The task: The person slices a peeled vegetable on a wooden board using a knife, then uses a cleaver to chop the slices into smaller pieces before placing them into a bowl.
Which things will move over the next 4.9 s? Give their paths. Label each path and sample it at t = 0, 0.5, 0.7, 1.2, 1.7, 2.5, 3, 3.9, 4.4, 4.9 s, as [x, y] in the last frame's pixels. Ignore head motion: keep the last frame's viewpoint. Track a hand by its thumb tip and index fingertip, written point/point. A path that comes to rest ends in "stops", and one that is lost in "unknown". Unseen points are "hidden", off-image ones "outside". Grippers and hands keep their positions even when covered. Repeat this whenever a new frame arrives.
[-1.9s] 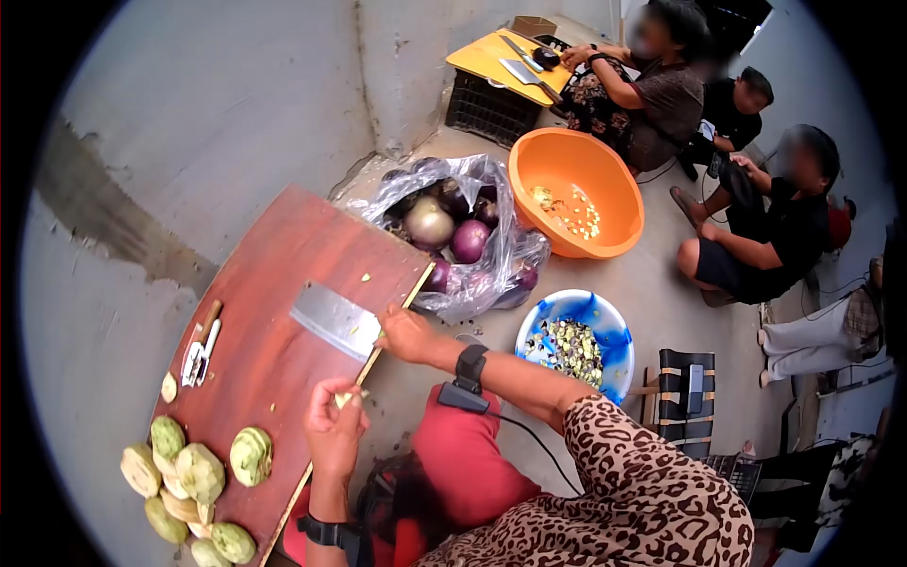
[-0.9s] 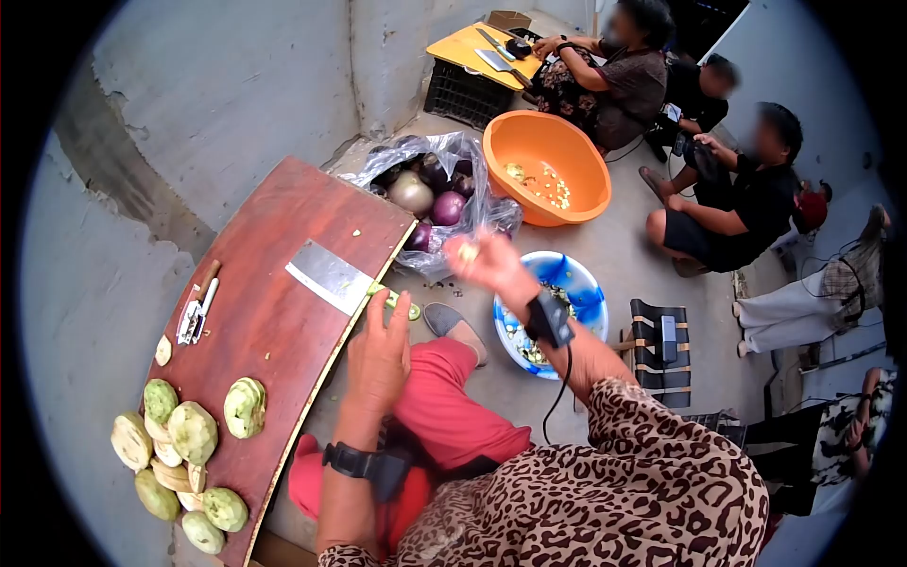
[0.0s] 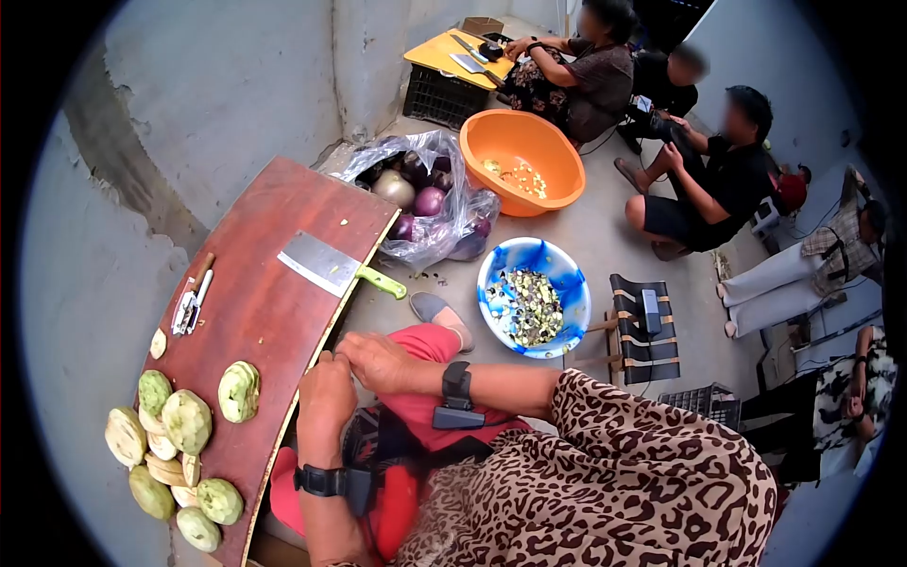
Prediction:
cleaver with green handle: [329, 266] [329, 266] [327, 265] [296, 298] [273, 342] [281, 340] [281, 341] [280, 341] [273, 343] [284, 350]
stack of peeled eggplant slices: [242, 393] [242, 393] [242, 393] [242, 393] [242, 393] [243, 383] [243, 384] [240, 391] [259, 371] [267, 364]
greenish peeled eggplant end slice: [237, 390] [237, 390] [237, 390] [237, 390] [237, 390] [232, 385] [230, 389] [230, 461] stops
left hand: [343, 379]/[339, 364] [323, 401]/[318, 391] [312, 412]/[313, 402] [273, 432]/[275, 422] [247, 408]/[210, 382] [248, 402]/[221, 372] [246, 406]/[217, 380] [258, 419]/[223, 396] [280, 391]/[238, 369] [285, 383]/[247, 365]
right hand: [352, 360]/[343, 355] [360, 299]/[362, 278] [366, 292]/[370, 262] [326, 319]/[328, 315] [323, 361]/[317, 340] [334, 361]/[330, 341] [334, 362]/[330, 343] [329, 365]/[328, 346] [320, 361]/[321, 345] [341, 370]/[338, 352]

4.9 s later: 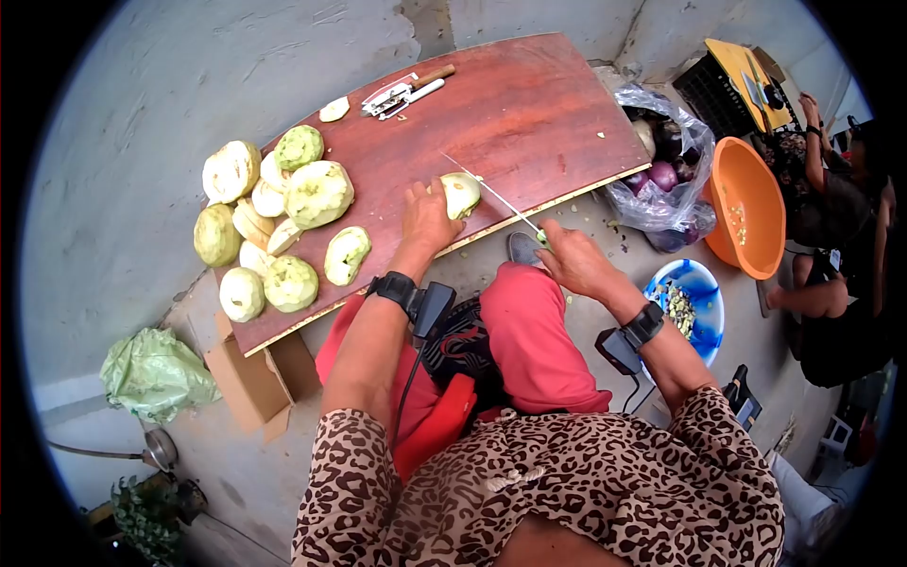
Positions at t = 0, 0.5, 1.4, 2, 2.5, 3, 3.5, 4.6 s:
cleaver with green handle: [496, 196] [494, 187] [503, 174] [480, 183] [472, 177] [468, 175] [465, 183] [460, 186]
left hand: [461, 224]/[435, 182] [464, 219]/[430, 180] [462, 218]/[463, 183] [461, 219]/[466, 183] [461, 217]/[467, 186] [461, 216]/[459, 185] stops
right hand: [540, 253]/[549, 236] [532, 245]/[540, 227] [528, 224]/[541, 219] [516, 230]/[528, 222] [508, 224]/[514, 219] [504, 227]/[515, 221] stops

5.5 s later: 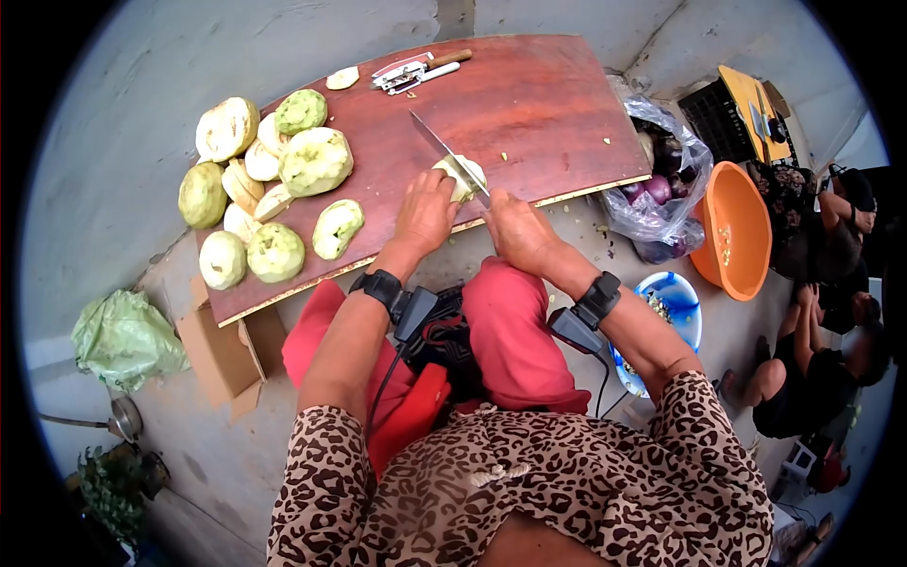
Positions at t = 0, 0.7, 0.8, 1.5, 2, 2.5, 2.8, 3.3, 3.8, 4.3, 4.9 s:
cleaver with green handle: [455, 162] [452, 165] [453, 162] [456, 181] [446, 165] [444, 169] [450, 187] [439, 171] [437, 185] [432, 181] [424, 175]
left hand: [456, 205]/[453, 181] [457, 206]/[457, 184] [456, 208]/[455, 186] [451, 209]/[449, 188] [451, 211]/[449, 189] [445, 214]/[443, 194] [446, 213]/[445, 194] [446, 215]/[444, 194] [441, 218]/[437, 197] [443, 216]/[439, 196] [438, 218]/[423, 195]
right hand: [488, 214]/[499, 208] [485, 216]/[490, 210] [481, 217]/[490, 211] [492, 230]/[501, 223] [477, 219]/[484, 212] [480, 225]/[491, 216] [492, 239]/[496, 231] [474, 224]/[484, 215] [478, 235]/[490, 224] [468, 231]/[478, 222] [462, 226]/[475, 213]

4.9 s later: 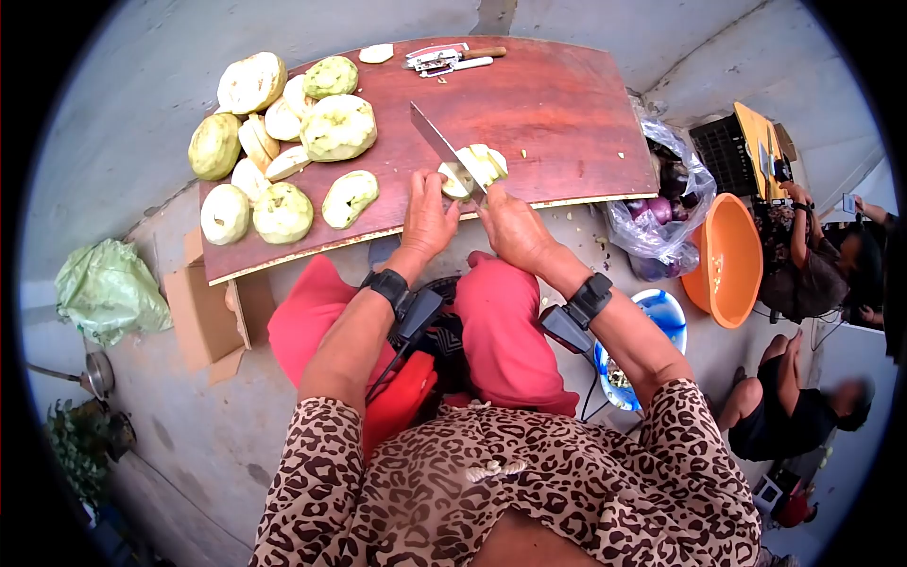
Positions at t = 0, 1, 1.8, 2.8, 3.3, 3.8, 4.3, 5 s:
cleaver with green handle: [452, 157] [447, 159] [493, 128] [525, 158] stops
stack of peeled eggplant slices: [473, 170] [474, 169] [473, 174] [497, 169] [491, 168] [478, 171] [477, 173] [482, 177]
left hand: [455, 203]/[444, 177] [452, 203]/[447, 183] [444, 206]/[450, 155] [506, 201]/[514, 157] [497, 182]/[495, 148] [469, 210]/[465, 131] [453, 193]/[461, 170] [451, 203]/[510, 163]
right hand: [482, 213]/[496, 202] [475, 212]/[486, 207] [517, 190]/[527, 184] [537, 210]/[549, 208] stops

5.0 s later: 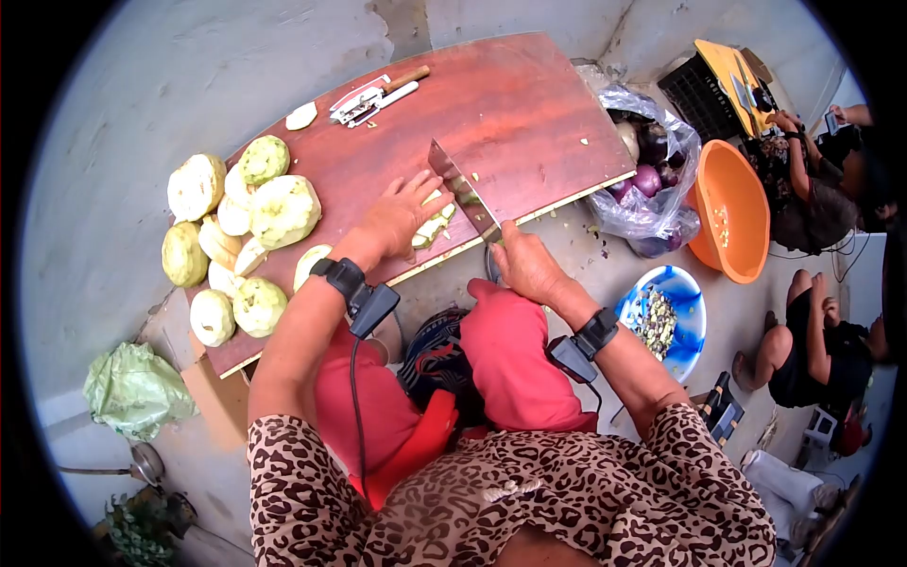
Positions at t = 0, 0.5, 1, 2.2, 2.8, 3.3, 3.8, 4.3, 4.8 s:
cleaver with green handle: [468, 196] [462, 187] [458, 181] [452, 183] [451, 184] [451, 185] [450, 184] [446, 182] [433, 189]
left hand: [408, 254]/[454, 196] [444, 244]/[433, 182] [455, 247]/[403, 167] [417, 222]/[411, 211] [410, 218]/[405, 213] [415, 235]/[411, 228] [414, 225]/[409, 214] [442, 244]/[402, 176] [442, 239]/[400, 179]
right hand: [495, 248]/[508, 241] [490, 236]/[504, 229] [483, 233]/[495, 228] [478, 236]/[490, 231] [475, 235]/[490, 230] [478, 237]/[489, 232] [477, 238]/[489, 232] [473, 232]/[485, 228] [462, 242]/[475, 237]

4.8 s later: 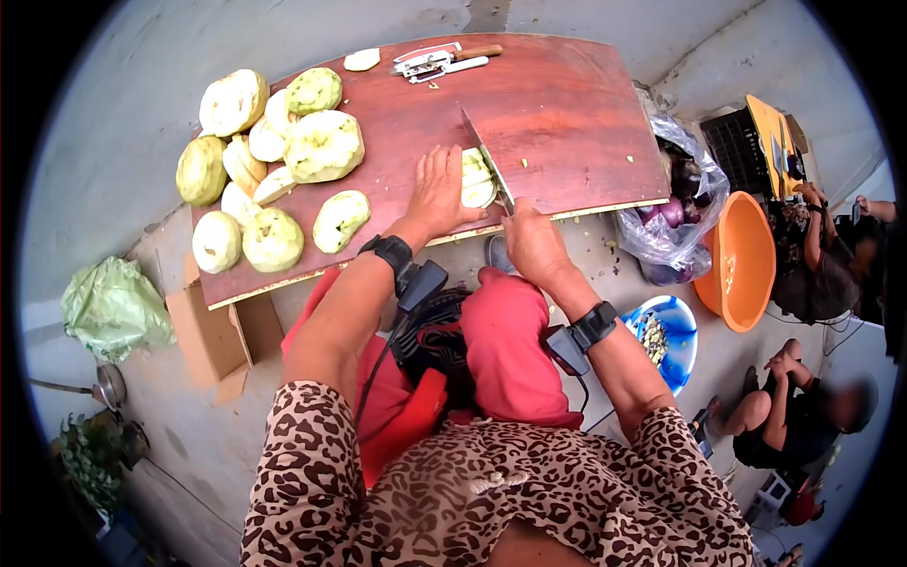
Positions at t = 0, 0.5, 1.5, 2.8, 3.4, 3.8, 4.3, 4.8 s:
cleaver with green handle: [489, 163] [488, 162] [483, 171] [485, 153] [470, 170] [465, 167] [466, 163] [467, 157]
left hand: [481, 214]/[456, 145] [483, 214]/[453, 145] [482, 213]/[457, 149] [481, 222]/[448, 142] [477, 215]/[447, 149] [474, 213]/[447, 150] [475, 214]/[450, 153] [470, 218]/[435, 150]
right hand: [505, 222]/[519, 221] [503, 221]/[515, 218] [520, 246]/[522, 234] [504, 221]/[518, 217] [501, 235]/[513, 232] [502, 232]/[504, 224] [488, 230]/[501, 224] [493, 219]/[508, 216]

